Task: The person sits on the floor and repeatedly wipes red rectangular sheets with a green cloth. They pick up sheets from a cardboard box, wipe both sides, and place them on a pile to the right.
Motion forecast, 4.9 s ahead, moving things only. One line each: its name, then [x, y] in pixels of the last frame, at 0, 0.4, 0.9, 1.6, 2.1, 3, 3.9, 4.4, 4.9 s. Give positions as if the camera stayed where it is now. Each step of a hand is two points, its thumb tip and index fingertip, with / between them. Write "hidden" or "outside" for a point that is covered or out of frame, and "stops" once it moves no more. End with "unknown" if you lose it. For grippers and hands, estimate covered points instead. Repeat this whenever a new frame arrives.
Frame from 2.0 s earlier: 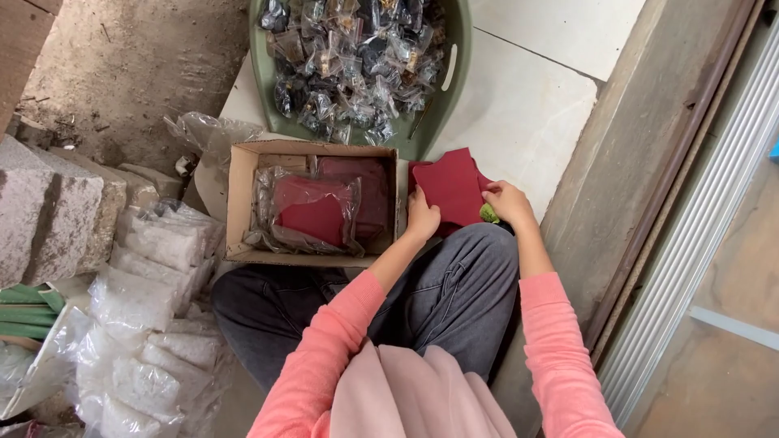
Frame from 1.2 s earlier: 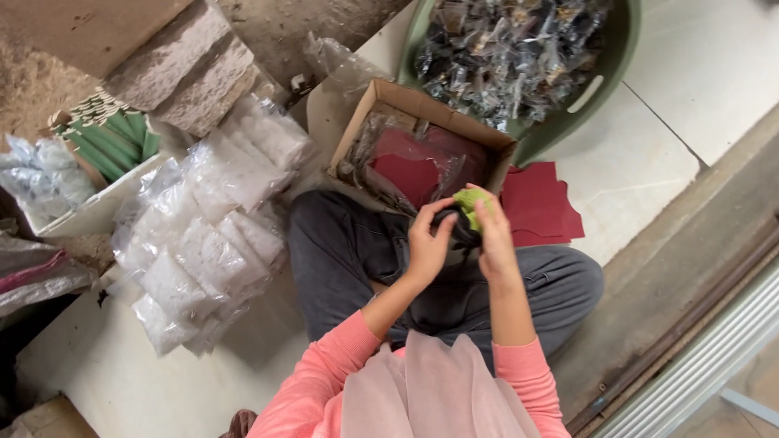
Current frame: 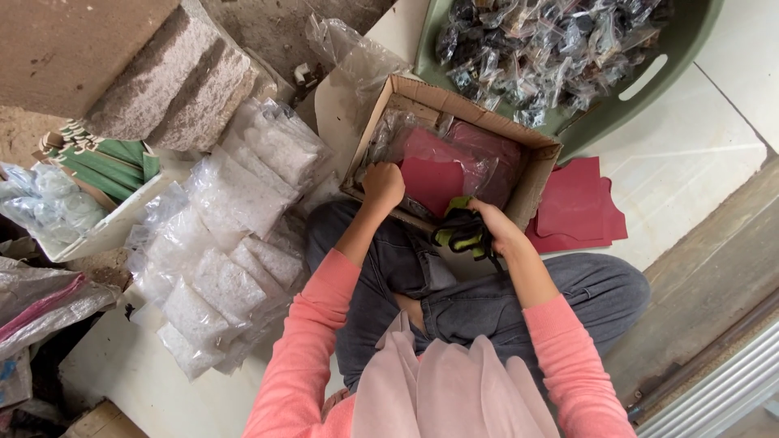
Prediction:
green and black cloth: [464, 227] [465, 227] [465, 219] [461, 246] [433, 297] [449, 287] [457, 317] [443, 358] [450, 327]
red sheet with curved edges: [433, 173] [433, 171] [435, 166] [436, 185] [430, 205] [465, 253] [436, 252] [448, 264] [490, 283]
left hand: [398, 180]/[394, 189] [399, 175]/[393, 174] [402, 181]/[403, 160] [392, 209]/[399, 193] [400, 203]/[371, 192] [406, 281]/[458, 256] [341, 273]/[408, 237] [359, 310]/[380, 238] [396, 307]/[449, 261]
right hand: [461, 208]/[460, 215] [466, 210]/[462, 217] [469, 202]/[466, 204] [457, 245]/[454, 231] [427, 301]/[417, 276] [435, 313]/[449, 257] [448, 330]/[445, 333] [424, 376]/[426, 369] [433, 328]/[437, 321]

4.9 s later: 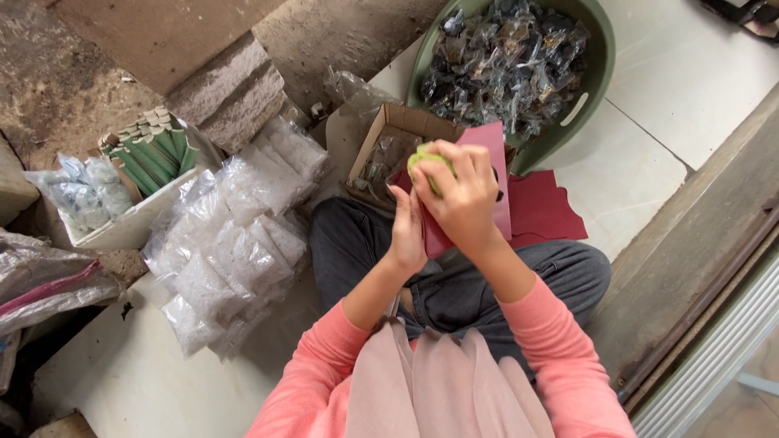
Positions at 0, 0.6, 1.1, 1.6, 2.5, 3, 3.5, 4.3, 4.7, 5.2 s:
green and black cloth: [430, 167] [435, 158] [461, 135] [465, 123] [414, 159] [454, 184] [445, 196] [449, 187] [442, 164] [396, 200]
red sheet with curved edges: [463, 190] [421, 180] [436, 197] [434, 189] [394, 160] [401, 162] [399, 161] [408, 170] [400, 166] [413, 160]
left hand: [393, 189]/[431, 160] [383, 183]/[401, 146] [393, 189]/[433, 181] [399, 177]/[424, 153] [338, 164]/[380, 138] [343, 167]/[387, 147] [334, 166]/[377, 144] [350, 181]/[393, 156] [346, 178]/[386, 147] [364, 182]/[403, 176]
right hand: [419, 165]/[421, 166] [421, 164]/[422, 161] [456, 123]/[450, 122] [464, 121]/[458, 101] [406, 171]/[401, 158] [453, 186]/[452, 173] [433, 204]/[437, 201] [441, 198]/[443, 195] [432, 178]/[431, 174] [392, 222]/[388, 215]

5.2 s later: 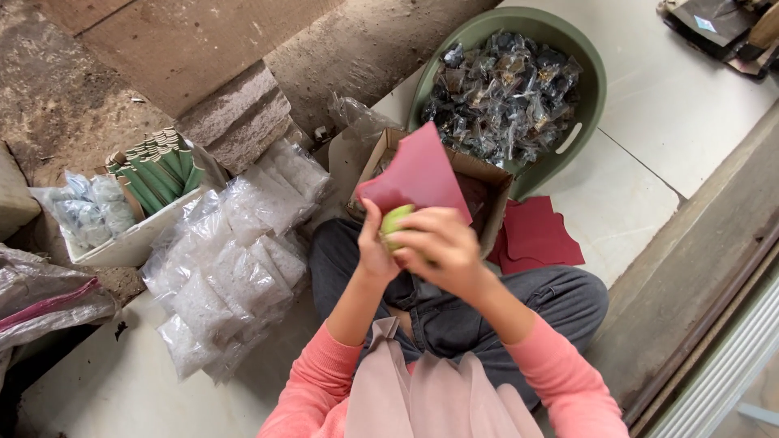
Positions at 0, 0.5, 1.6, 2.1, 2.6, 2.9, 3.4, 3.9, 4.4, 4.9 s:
green and black cloth: [399, 225] [381, 199] [418, 186] [406, 209] [420, 206] [420, 201] [410, 207] [455, 187] [422, 227] [482, 246]
red sheet with curved edges: [415, 186] [408, 194] [435, 221] [428, 208] [415, 215] [448, 229] [438, 218] [421, 224] [404, 192] [422, 247]
left hand: [367, 206]/[405, 201] [350, 197]/[390, 181] [380, 195]/[422, 192] [378, 193]/[417, 191] [371, 194]/[415, 193] [401, 194]/[437, 199] [380, 192]/[421, 193] [380, 198]/[422, 198] [354, 181]/[396, 173] [383, 227]/[410, 175]
right hand: [395, 246]/[391, 239] [375, 224]/[368, 207] [402, 208]/[398, 191] [396, 227]/[391, 215] [413, 227]/[404, 215] [406, 219]/[404, 204] [398, 222]/[396, 204] [449, 186]/[449, 171] [411, 232]/[413, 217] [453, 232]/[457, 229]

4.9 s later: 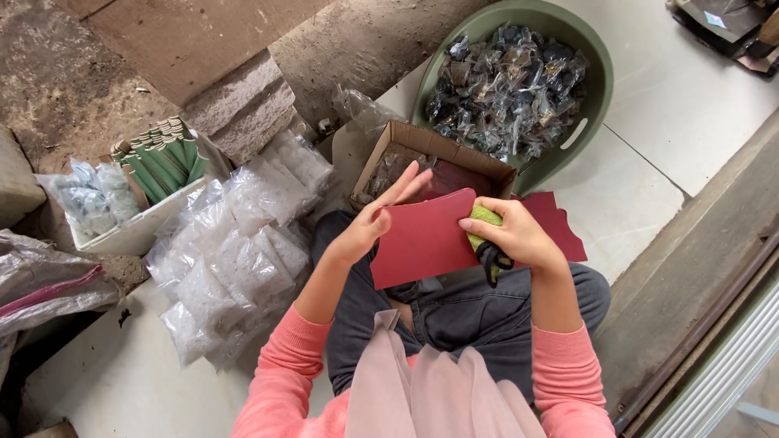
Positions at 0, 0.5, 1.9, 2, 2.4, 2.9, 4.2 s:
green and black cloth: [487, 237] [400, 215] [448, 214] [416, 247] [477, 233] [455, 222] [467, 191]
red sheet with curved edges: [426, 237] [446, 204] [421, 250] [435, 238] [426, 277] [432, 213] [442, 232]
left hand: [388, 215]/[417, 164] [399, 207]/[423, 186] [373, 232]/[428, 210] [387, 246]/[419, 206] [367, 262]/[408, 267] [347, 209]/[396, 223] [397, 209]/[435, 179]
right hand: [458, 223]/[462, 220] [392, 231]/[389, 200] [430, 228]/[428, 206] [415, 255]/[412, 232] [475, 240]/[476, 215] [446, 226]/[448, 203] [448, 194]/[454, 173]

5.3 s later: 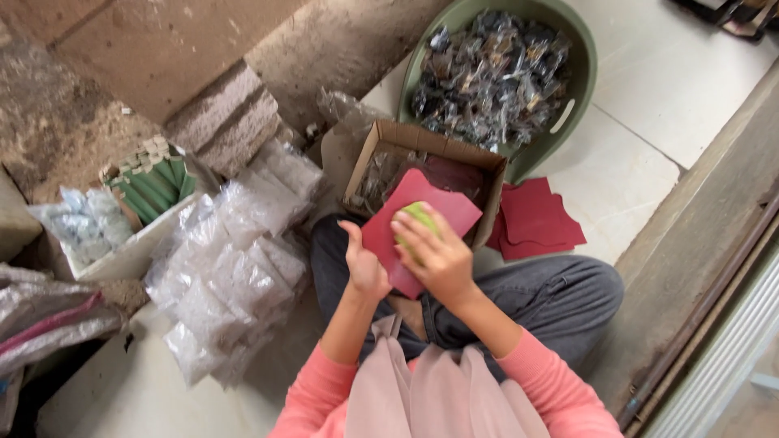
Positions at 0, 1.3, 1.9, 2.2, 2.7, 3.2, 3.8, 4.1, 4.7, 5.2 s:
green and black cloth: [415, 220] [451, 247] [547, 194] [453, 260] [496, 239] [515, 202] [384, 241] [407, 257] [489, 247] [607, 227]
red sheet with curved edges: [416, 227] [415, 217] [394, 216] [433, 217] [432, 223] [423, 225] [406, 212] [416, 213] [430, 204] [558, 194]
left hand: [341, 213]/[395, 207] [390, 220]/[399, 206] [390, 229]/[393, 203] [439, 238]/[460, 224] [350, 205]/[387, 179] [382, 206]/[421, 198] [349, 202]/[384, 201] [365, 195]/[402, 202] [386, 184]/[419, 181] [533, 191]/[514, 185]
right hand: [396, 243]/[391, 223] [442, 226]/[451, 239] [576, 172]/[548, 177] [445, 231]/[453, 214] [467, 230]/[483, 211] [498, 201]/[554, 178] [360, 250]/[363, 232] [388, 268]/[386, 254] [485, 222]/[482, 223] [604, 201]/[602, 203]

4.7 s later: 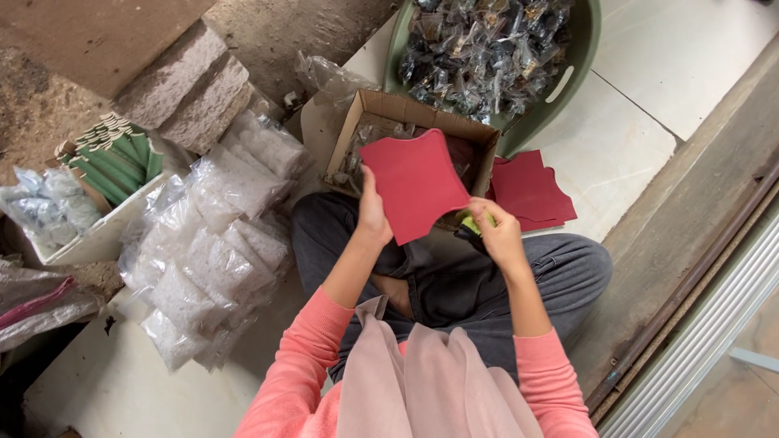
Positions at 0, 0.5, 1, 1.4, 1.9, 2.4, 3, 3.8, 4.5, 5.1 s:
green and black cloth: [476, 229] [598, 204] [581, 212] [555, 172] [416, 173] [411, 180] [416, 179] hidden hidden [442, 184]
red sheet with curved edges: [414, 184] [549, 169] [533, 183] [522, 181] stops
red sheet with curved edges: [407, 170] [407, 170] [407, 170] [407, 170] [407, 170] [407, 170] [404, 159] [413, 172] [418, 158] [405, 160]
left hand: [364, 165]/[400, 160] [523, 168]/[503, 160] [524, 191]/[504, 189] [528, 174]/[524, 151] [391, 160]/[387, 147] [374, 200]/[370, 195] [373, 190]/[370, 179] [388, 181]/[382, 188] [391, 156]/[386, 160] [409, 154]/[394, 162]
right hand: [472, 203]/[468, 203] [597, 176]/[595, 178] [576, 192]/[577, 195] [549, 156]/[546, 148] [406, 167]/[405, 160] [390, 177]/[376, 169] [391, 180]/[373, 172] [425, 187]/[444, 183] [410, 188]/[427, 167] [417, 189]/[417, 181]

